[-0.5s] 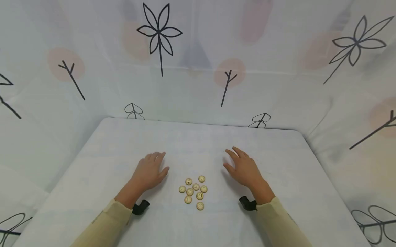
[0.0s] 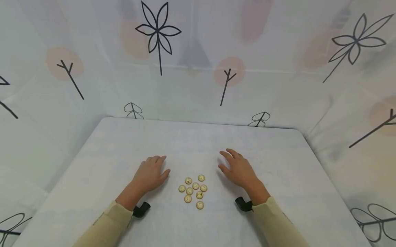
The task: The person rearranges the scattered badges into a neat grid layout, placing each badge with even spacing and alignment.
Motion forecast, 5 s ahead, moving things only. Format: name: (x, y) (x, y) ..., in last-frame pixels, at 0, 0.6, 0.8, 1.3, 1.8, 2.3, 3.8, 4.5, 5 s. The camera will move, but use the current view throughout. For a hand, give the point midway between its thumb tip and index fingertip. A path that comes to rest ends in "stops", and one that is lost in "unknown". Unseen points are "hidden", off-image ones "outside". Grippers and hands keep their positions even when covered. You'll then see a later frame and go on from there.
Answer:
round cream badge: (201, 178) (201, 178) (201, 178) (201, 178) (201, 178) (201, 178) (201, 177) (201, 170) (202, 164)
left hand: (172, 165) (174, 171) (175, 173) (178, 179) (182, 183) (186, 188) stops
right hand: (226, 160) (220, 164) (218, 165) (214, 169) (209, 175) (206, 179) (205, 180) (206, 172) (207, 166)

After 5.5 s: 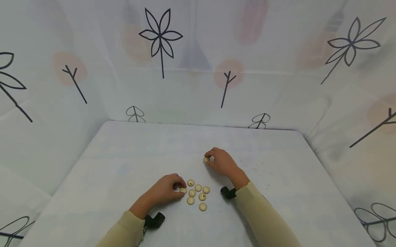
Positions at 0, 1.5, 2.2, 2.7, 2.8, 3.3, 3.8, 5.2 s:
round cream badge: (206, 160) (210, 150) stops
right hand: (211, 160) (215, 151) (215, 151) (215, 151) (214, 152) (212, 155) (208, 159) (197, 175)

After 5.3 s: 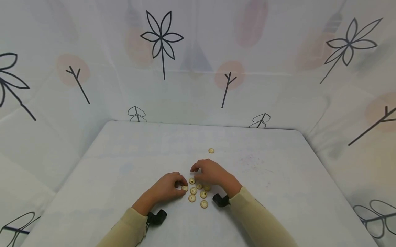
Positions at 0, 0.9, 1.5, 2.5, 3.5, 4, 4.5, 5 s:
round cream badge with dark mark: (192, 181) (192, 181) (191, 181) (192, 174) (198, 166) (200, 162) (202, 158) (203, 154)
right hand: (198, 175) (196, 182) (195, 183) (196, 175) (202, 168) (205, 163) (206, 159) (206, 155)

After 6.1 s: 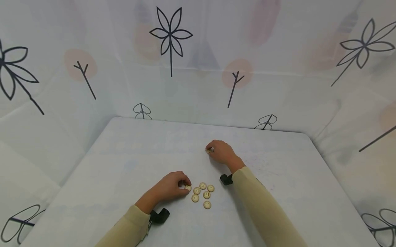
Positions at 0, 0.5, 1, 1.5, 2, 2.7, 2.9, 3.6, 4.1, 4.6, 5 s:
right hand: (213, 151) (213, 151) (213, 150) (213, 150) (212, 153) (211, 160) (210, 163) (209, 173) (209, 180) (208, 185) (207, 187)

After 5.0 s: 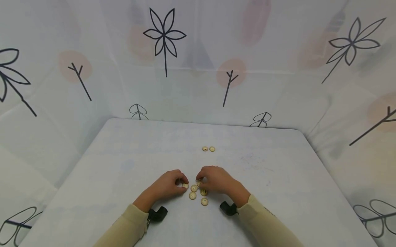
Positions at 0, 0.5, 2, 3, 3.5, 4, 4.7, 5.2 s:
round cream badge: (199, 183) (199, 183) (199, 173) (199, 164) (198, 160) (199, 156) (198, 151) (199, 150)
right hand: (204, 185) (204, 186) (205, 176) (203, 165) (203, 161) (203, 157) (203, 151) (203, 149)

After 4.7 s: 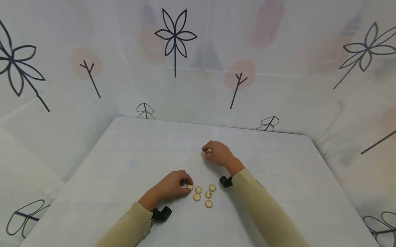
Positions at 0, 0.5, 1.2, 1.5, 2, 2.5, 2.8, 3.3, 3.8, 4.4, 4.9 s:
right hand: (209, 153) (209, 151) (207, 150) (207, 149) (207, 149) (209, 151) (209, 151) (210, 156) (210, 162) (213, 168) (215, 174)

